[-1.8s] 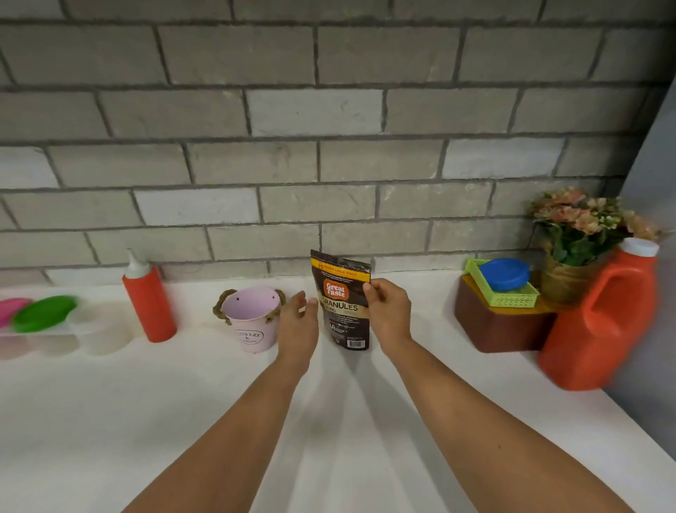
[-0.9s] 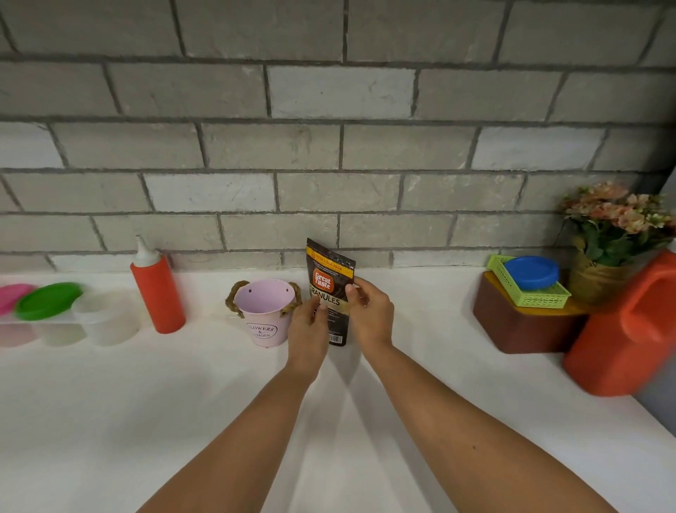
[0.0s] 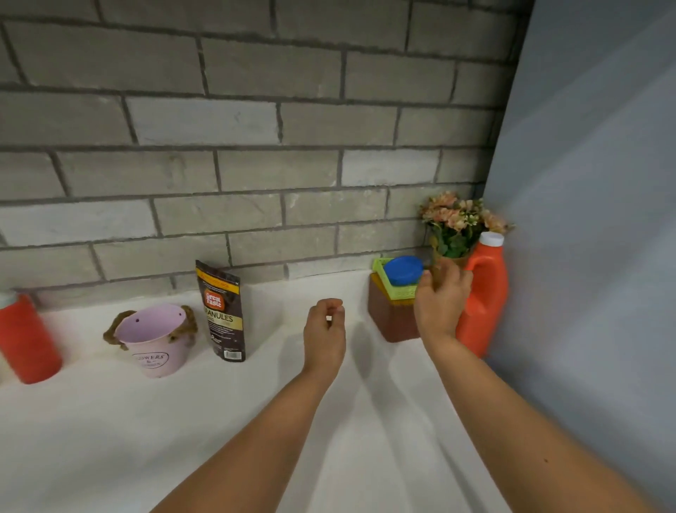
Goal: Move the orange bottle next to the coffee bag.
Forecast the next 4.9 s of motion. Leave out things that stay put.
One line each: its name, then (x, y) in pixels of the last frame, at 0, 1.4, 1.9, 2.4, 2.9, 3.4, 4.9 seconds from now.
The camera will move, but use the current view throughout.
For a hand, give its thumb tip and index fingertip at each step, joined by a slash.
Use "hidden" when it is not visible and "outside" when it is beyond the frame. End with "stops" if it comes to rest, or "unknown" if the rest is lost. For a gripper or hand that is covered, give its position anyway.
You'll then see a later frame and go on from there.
large orange jug with white cap: (485, 296) (409, 329) (231, 356) (77, 372) (63, 334) (76, 317) (78, 318)
left hand: (338, 306)/(344, 302) (444, 356)/(406, 317) (256, 390)/(221, 336) (79, 409)/(55, 356) (40, 369)/(20, 347) (56, 348)/(37, 328) (304, 310)/(296, 299)
right hand: (426, 273)/(437, 262) (429, 283)/(417, 298) (218, 306)/(203, 330) (43, 332)/(41, 341) (38, 318)/(55, 312) (62, 292)/(75, 305) (355, 306)/(350, 301)

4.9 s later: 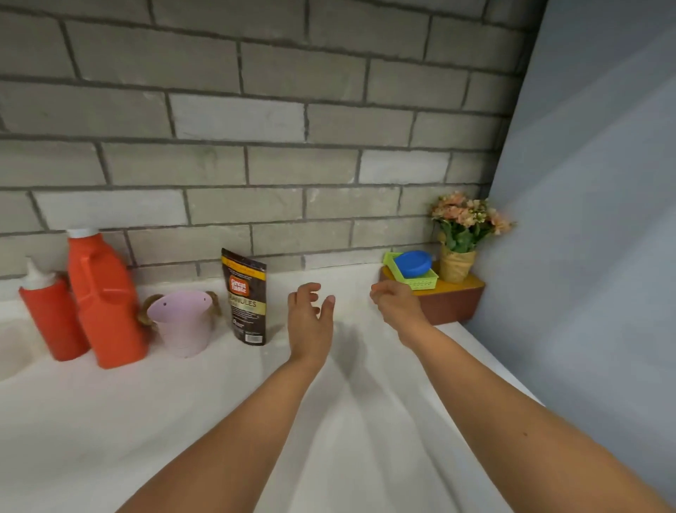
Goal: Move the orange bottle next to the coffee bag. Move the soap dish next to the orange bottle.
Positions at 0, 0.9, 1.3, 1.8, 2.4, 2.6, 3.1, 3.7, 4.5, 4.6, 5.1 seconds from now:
lime green plastic tray: (410, 277) (411, 279) (409, 283) (382, 287) (242, 360) (134, 430) outside outside outside outside outside
round blue lid: (413, 263) (412, 264) (408, 267) (377, 268) (236, 332) (129, 395) outside outside outside outside outside
left hand: (329, 295)/(320, 285) (405, 279)/(401, 282) (407, 284)/(408, 286) (378, 297)/(382, 297) (128, 372)/(145, 365) outside outside outside outside outside outside
right hand: (373, 293)/(368, 289) (426, 266)/(427, 281) (435, 279)/(429, 283) (411, 280)/(405, 290) (282, 342)/(274, 350) (182, 400)/(171, 416) outside outside outside outside outside

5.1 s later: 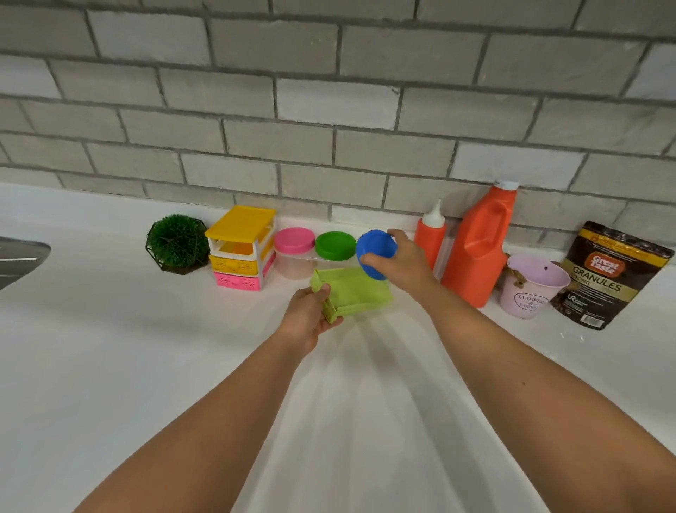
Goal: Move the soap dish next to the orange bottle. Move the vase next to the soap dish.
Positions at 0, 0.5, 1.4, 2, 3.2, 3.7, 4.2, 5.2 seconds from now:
lime green plastic tray: (352, 292) (323, 295) (294, 302) (194, 282) (206, 258) (213, 251) (209, 244) (198, 243)
yellow-topped mini drawer unit: (243, 246) (243, 246) (243, 246) (243, 246) (243, 246) (243, 246) (230, 241) (199, 241)
left hand: (328, 287)/(333, 288) (299, 294)/(303, 293) (275, 305)/(249, 286) (198, 285)/(197, 279) (208, 273)/(206, 268) (219, 248)/(219, 224) (206, 238)/(215, 227) (295, 259)/(310, 251)
right hand: (362, 256)/(383, 234) (369, 249)/(374, 241) (329, 280)/(333, 266) (215, 300)/(228, 274) (241, 280)/(252, 258) (245, 250)/(258, 228) (235, 242)/(245, 229) (352, 289)/(360, 286)

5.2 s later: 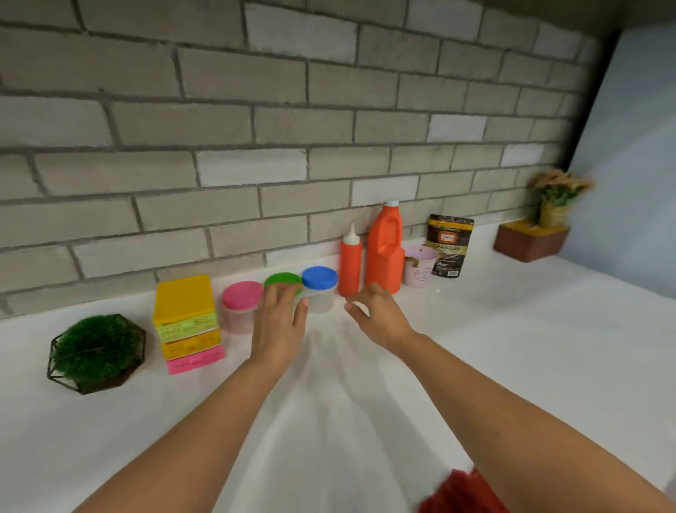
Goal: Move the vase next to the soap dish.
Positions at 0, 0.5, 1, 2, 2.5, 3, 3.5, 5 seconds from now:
woven vase with peach flowers: (556, 198) (556, 198) (556, 198) (556, 198) (556, 198) (556, 198) (558, 199) (548, 216)
left hand: (303, 300)/(299, 291) (509, 311)/(501, 298) (584, 286)/(574, 282) (636, 247)/(634, 252) (591, 227)/(587, 231) (559, 210)/(544, 209) (561, 208)/(550, 204) (550, 233)/(535, 229)
right hand: (347, 306)/(346, 303) (555, 318)/(542, 317) (632, 299)/(617, 301) (669, 249)/(675, 264) (622, 230)/(617, 241) (578, 213)/(574, 210) (568, 211)/(562, 202) (562, 229)/(543, 221)

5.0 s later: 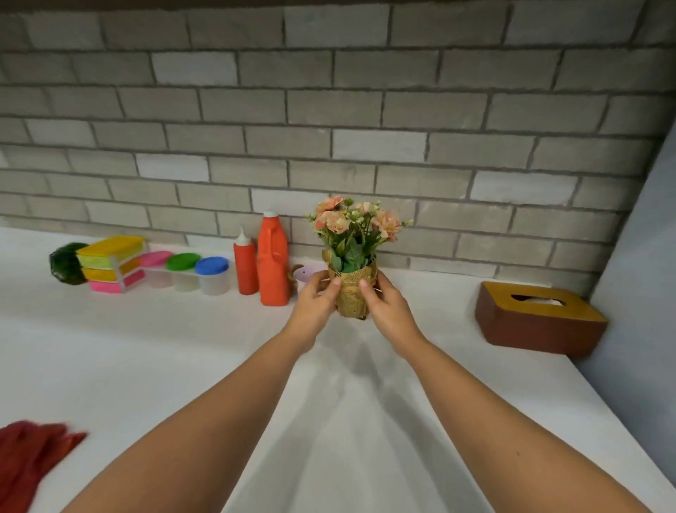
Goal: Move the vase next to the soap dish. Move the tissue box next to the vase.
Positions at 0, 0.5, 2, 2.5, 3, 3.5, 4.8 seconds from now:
woven vase with peach flowers: (354, 257) (190, 281) (295, 234) (311, 245) (311, 265) stops
left hand: (338, 277)/(338, 269) (171, 305)/(179, 299) (281, 254)/(286, 248) (297, 264)/(299, 256) (295, 278)/(294, 269) (293, 280)/(293, 271) (492, 314)/(484, 312)
right hand: (360, 278)/(358, 264) (194, 304)/(200, 290) (297, 250)/(306, 237) (309, 266)/(320, 252) (316, 284)/(325, 270) (328, 292)/(331, 286) (557, 325)/(584, 325)

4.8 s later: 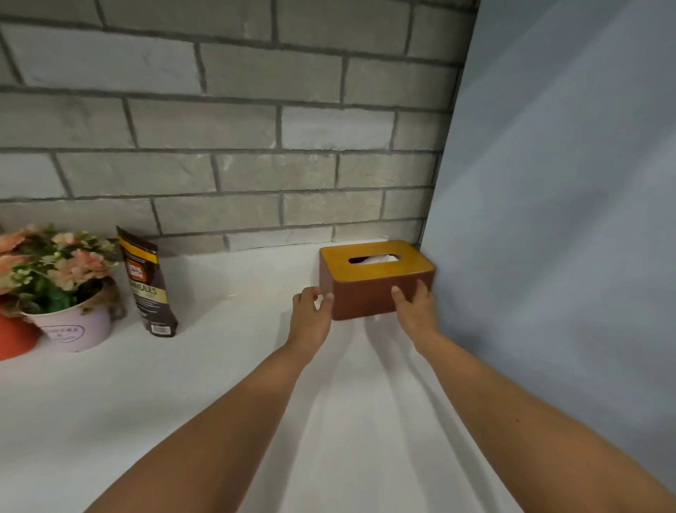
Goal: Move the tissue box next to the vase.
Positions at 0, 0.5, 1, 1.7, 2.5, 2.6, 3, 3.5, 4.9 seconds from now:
brown tissue box with yellow top: (375, 278) (376, 278) (352, 281) (256, 290) (245, 294) stops
left hand: (328, 291)/(323, 288) (344, 267)/(338, 271) (309, 272)/(300, 268) (195, 286)/(189, 280) (181, 293)/(178, 291) (182, 293)/(186, 302) (175, 302)/(181, 312) (91, 330)/(123, 354) unknown
right hand: (395, 286)/(418, 278) (413, 265)/(431, 269) (387, 274)/(401, 276) (290, 276)/(308, 271) (274, 284)/(299, 277) (274, 283)/(302, 276) (280, 284)/(301, 274) (190, 317)/(188, 323) unknown

